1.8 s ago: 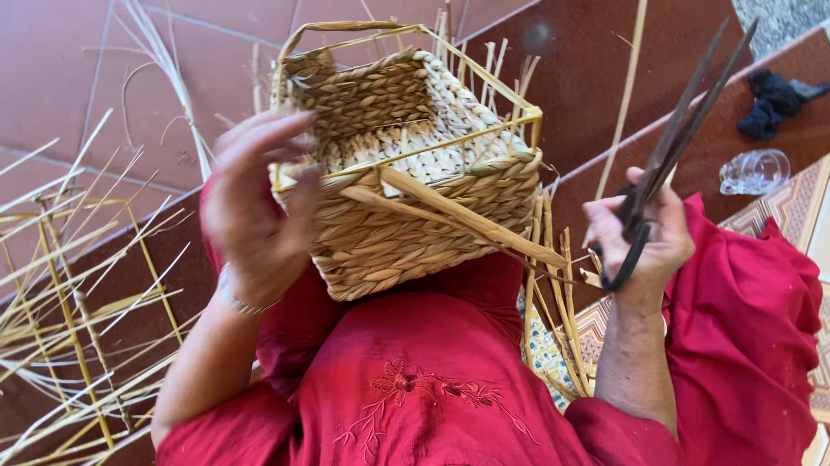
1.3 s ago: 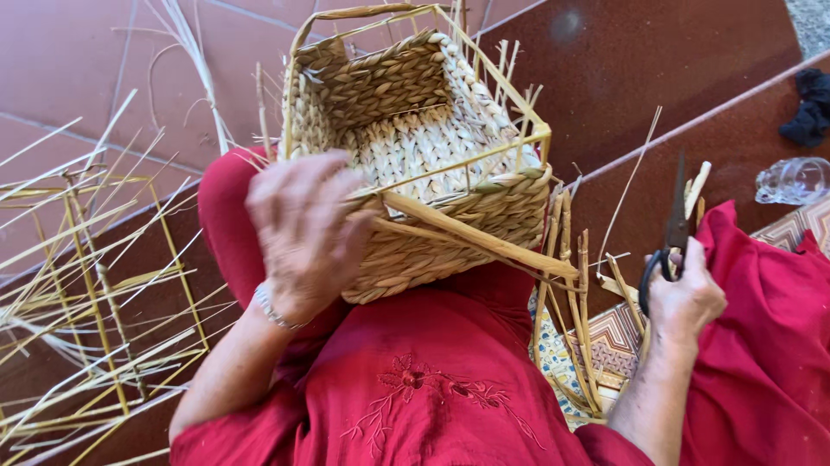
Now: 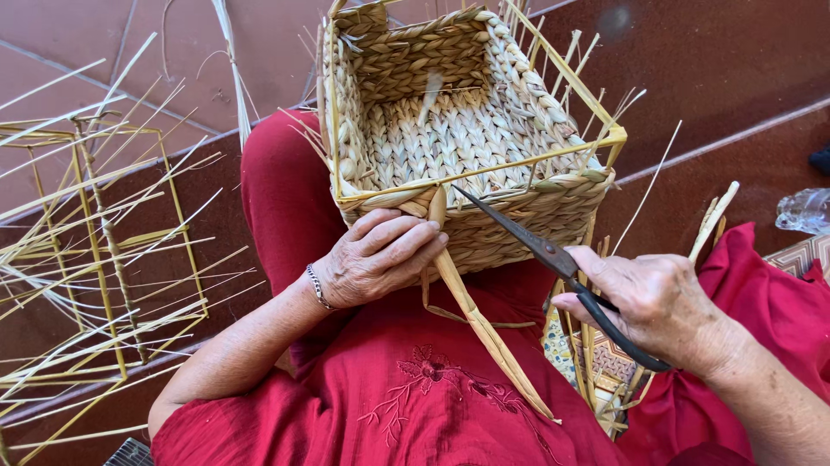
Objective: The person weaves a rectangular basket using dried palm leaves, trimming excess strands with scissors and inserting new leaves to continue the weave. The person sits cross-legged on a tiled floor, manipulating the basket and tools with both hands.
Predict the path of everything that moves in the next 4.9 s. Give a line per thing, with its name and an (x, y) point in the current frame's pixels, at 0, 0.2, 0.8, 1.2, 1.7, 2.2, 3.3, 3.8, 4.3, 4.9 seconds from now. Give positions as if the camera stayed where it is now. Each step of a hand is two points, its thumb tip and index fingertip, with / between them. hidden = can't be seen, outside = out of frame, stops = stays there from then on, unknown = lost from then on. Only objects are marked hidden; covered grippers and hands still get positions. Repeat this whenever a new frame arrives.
woven rectangular basket: (460, 136) (468, 134) (477, 136) (479, 139) (484, 148) (493, 144) (499, 149) (485, 155) (476, 155) (477, 156)
large black scissors: (560, 263) (581, 287) (570, 229) (585, 220) (628, 244) (576, 249) (646, 268) (618, 268) (539, 277) (520, 272)
left hand: (424, 259)/(444, 238) (423, 260)/(445, 236) (422, 260)/(446, 230) (427, 259)/(455, 232) (552, 180)/(556, 143) (535, 153)/(526, 149) (413, 164)/(428, 144) (366, 198)/(354, 169) (369, 224)/(340, 174) (364, 222)/(329, 170)
right hand: (557, 308)/(570, 249) (583, 334)/(610, 265) (572, 275)/(624, 211) (579, 262)/(642, 191) (615, 296)/(679, 235) (586, 289)/(641, 232) (645, 283)/(670, 256) (615, 273)/(642, 264) (564, 309)/(573, 271) (566, 303)/(571, 263)

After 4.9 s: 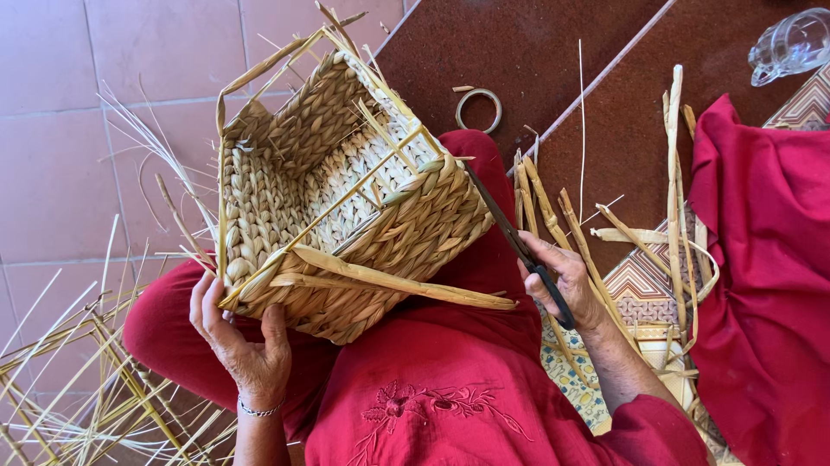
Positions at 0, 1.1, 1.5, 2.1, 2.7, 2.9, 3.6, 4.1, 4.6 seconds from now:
woven rectangular basket: (348, 192) (327, 196) (295, 221) (329, 194) (324, 181) (257, 163) (276, 135) (279, 147) (274, 152)
large black scissors: (516, 243) (604, 191) (626, 179) (618, 196) stops
short tan leaf stalk: (175, 214) hidden hidden hidden (175, 183) (200, 102) (380, 99) stops
left hand: (278, 301)/(214, 280) (289, 298)/(209, 283) (284, 317)/(204, 300) (278, 308)/(288, 281) (262, 280)/(287, 252) (210, 249)/(192, 230) (347, 225)/(264, 209) (342, 219)/(257, 203) (346, 228)/(261, 215)
right hand: (521, 277)/(521, 229) (567, 217)/(588, 202) (591, 215)/(612, 197) (459, 201)/(482, 140) (466, 155)/(451, 155) (431, 168)/(417, 159) (556, 209)/(557, 198) (584, 236)/(598, 226) (610, 248)/(621, 223)

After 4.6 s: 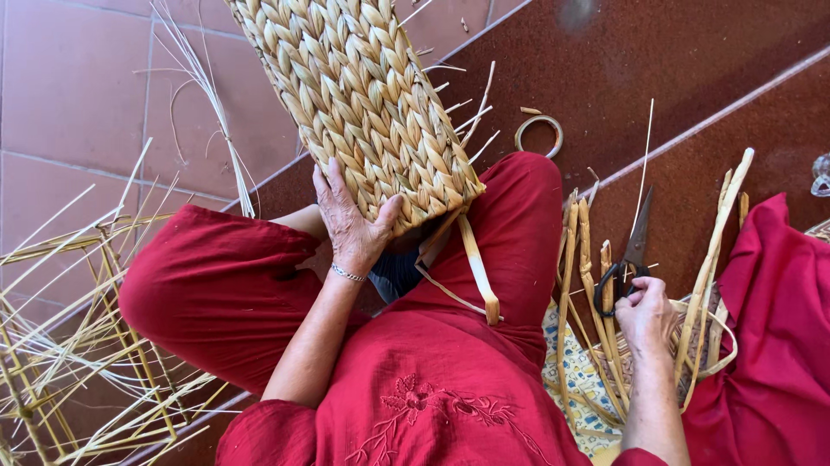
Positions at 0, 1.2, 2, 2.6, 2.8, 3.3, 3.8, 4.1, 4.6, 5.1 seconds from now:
woven rectangular basket: (363, 104) (357, 82) (350, 78) (350, 101) (358, 98) (361, 85) (356, 86) (361, 83) (362, 90) (362, 90)
large black scissors: (632, 261) (509, 201) (498, 187) (544, 234) (529, 233) (546, 238) (521, 245) (515, 244) (514, 253) (532, 237)
short tan leaf stalk: (482, 101) (482, 101) (482, 101) (482, 101) (482, 101) (482, 101) (497, 88) (521, 104) (525, 87) (284, 102)
left hand: (400, 199)/(329, 159) (426, 121)/(426, 132) (431, 130)/(430, 135) (344, 190)/(325, 169) (380, 207)/(367, 180) (438, 134)/(432, 125) (476, 113)/(470, 112) (496, 131)/(496, 121) (514, 106)/(511, 106) (299, 143)/(300, 146)
right hand: (621, 301)/(639, 281) (576, 187)/(501, 200) (537, 158)/(477, 179) (566, 252)/(539, 211) (542, 248)/(524, 204) (581, 253)/(539, 219) (546, 254)/(530, 217) (536, 251)/(525, 217) (515, 256)/(521, 219) (543, 258)/(538, 209)

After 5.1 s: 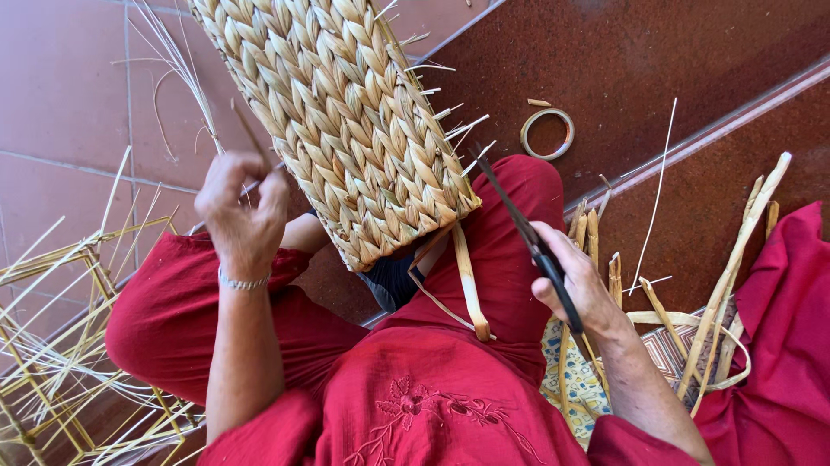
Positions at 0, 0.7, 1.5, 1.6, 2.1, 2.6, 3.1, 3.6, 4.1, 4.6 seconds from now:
woven rectangular basket: (337, 119) (339, 121) (332, 121) (330, 121) (329, 120) (331, 119) (324, 112) (322, 108) stops
large black scissors: (532, 241) (503, 217) (500, 222) (500, 219) (485, 199) (504, 169) (489, 183) (470, 164) (473, 159) (458, 137)
left hand: (270, 173)/(271, 176) (361, 237)/(303, 191) (360, 236)/(303, 193) (360, 236)/(303, 193) (362, 239)/(305, 194) stops
right hand: (539, 288)/(535, 225) (499, 253)/(504, 197) (482, 248)/(501, 213) (483, 247)/(500, 204) (477, 219)/(485, 193) (508, 211)/(500, 168) (487, 216)/(494, 161) (473, 193)/(473, 149) (463, 174)/(469, 156) (460, 158)/(461, 127)

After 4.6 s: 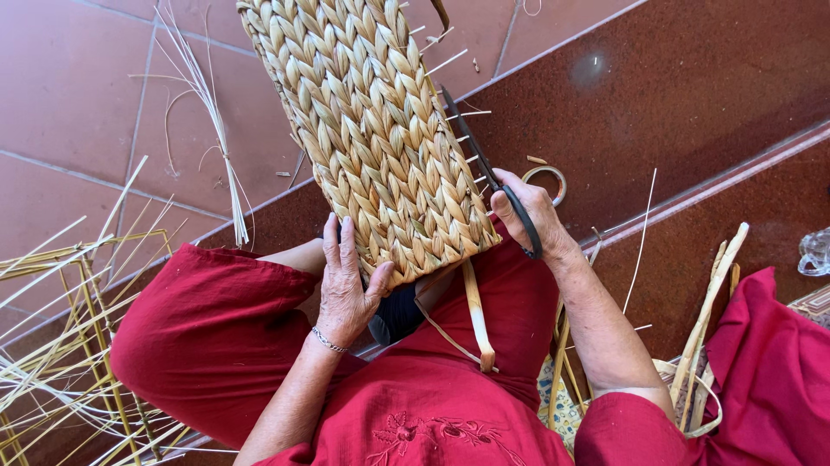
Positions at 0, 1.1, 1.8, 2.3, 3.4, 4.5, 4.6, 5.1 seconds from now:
large black scissors: (490, 177) (469, 118) (464, 106) (436, 42) (522, 113) (452, 33) (452, 32) (450, 53)
right hand: (495, 196)/(491, 168) (477, 129)/(473, 116) (476, 115)/(465, 124) (443, 46)/(451, 83) (531, 116)/(502, 108) (438, 66)/(473, 53) (439, 62)/(476, 66) (434, 64)/(462, 83)

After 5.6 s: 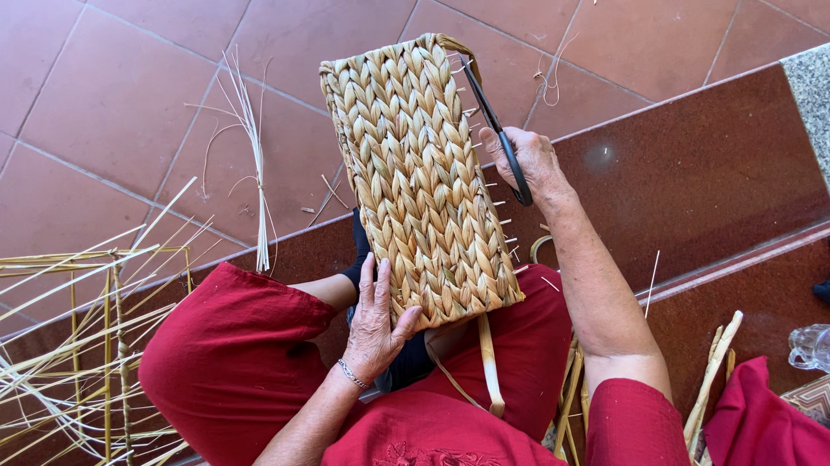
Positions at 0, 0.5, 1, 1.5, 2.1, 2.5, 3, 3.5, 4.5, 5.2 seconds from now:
woven rectangular basket: (420, 184) (419, 187) (436, 203) (426, 205) (365, 208) (383, 204) (408, 201) (412, 209) (424, 239) (424, 242)
large black scissors: (494, 127) (508, 140) (644, 303) (658, 346) (652, 352) (652, 352) (652, 352) (652, 352) (650, 355) (612, 331)
left hand: (416, 310)/(383, 260) (417, 311)/(383, 260) (419, 302)/(385, 255) (410, 297)/(366, 245) (304, 275)/(307, 272) (307, 265)/(316, 258) (329, 253)/(346, 248) (360, 268)/(356, 255) (365, 294)/(360, 272) (412, 308)/(409, 299)
right hand: (481, 136)/(497, 155) (507, 145)/(506, 153) (619, 308)/(653, 303) (640, 362)/(669, 354) (591, 288)/(602, 277) (488, 243)/(492, 243) (495, 250)/(501, 258) (506, 255)/(509, 251) (633, 395)/(655, 382) (601, 355)/(606, 306)

